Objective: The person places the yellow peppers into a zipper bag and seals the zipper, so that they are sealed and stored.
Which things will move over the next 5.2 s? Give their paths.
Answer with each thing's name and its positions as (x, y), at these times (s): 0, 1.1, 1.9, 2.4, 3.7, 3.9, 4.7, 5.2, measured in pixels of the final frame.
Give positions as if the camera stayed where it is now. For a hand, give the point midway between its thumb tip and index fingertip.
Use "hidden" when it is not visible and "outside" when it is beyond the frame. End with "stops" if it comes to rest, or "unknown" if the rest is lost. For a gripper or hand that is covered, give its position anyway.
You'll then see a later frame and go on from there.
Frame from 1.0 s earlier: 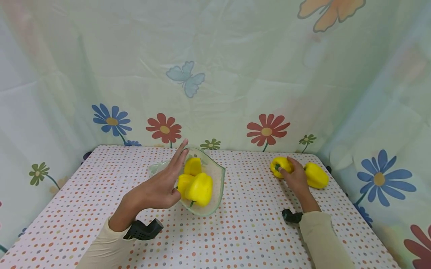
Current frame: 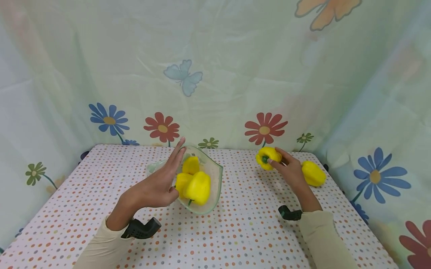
yellow bell pepper: (269, 158) (240, 162) (216, 175) (203, 182) (191, 175) (188, 176) (184, 176) (182, 177)
right hand: (283, 153) (258, 158) (232, 172) (219, 179) (207, 169) (204, 170) (207, 169) (230, 169)

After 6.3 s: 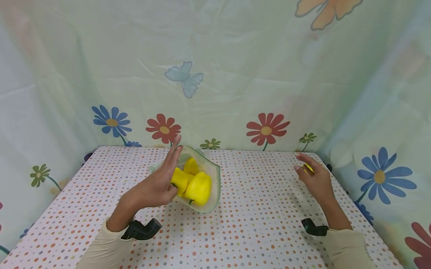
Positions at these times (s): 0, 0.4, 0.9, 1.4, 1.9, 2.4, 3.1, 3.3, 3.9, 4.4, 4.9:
yellow bell pepper: (310, 170) (310, 170) (314, 174) (311, 174) (304, 170) (302, 170) (284, 163) (276, 160) (255, 163) (242, 164) (224, 170)
right hand: (307, 160) (324, 161) (332, 168) (326, 172) (324, 171) (317, 169) (300, 162) (292, 161) (272, 164) (260, 166) (243, 173)

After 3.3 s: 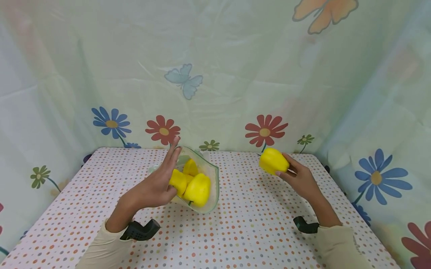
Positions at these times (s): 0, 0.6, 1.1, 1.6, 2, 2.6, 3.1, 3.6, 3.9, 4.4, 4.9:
yellow bell pepper: (274, 161) (254, 164) (241, 165) (223, 171) (209, 175) (195, 175) (195, 168) (194, 170) (200, 172) (200, 175) (202, 176)
right hand: (290, 162) (270, 165) (258, 167) (241, 174) (228, 178) (211, 176) (209, 168) (209, 176) (213, 176) (221, 169) (225, 165)

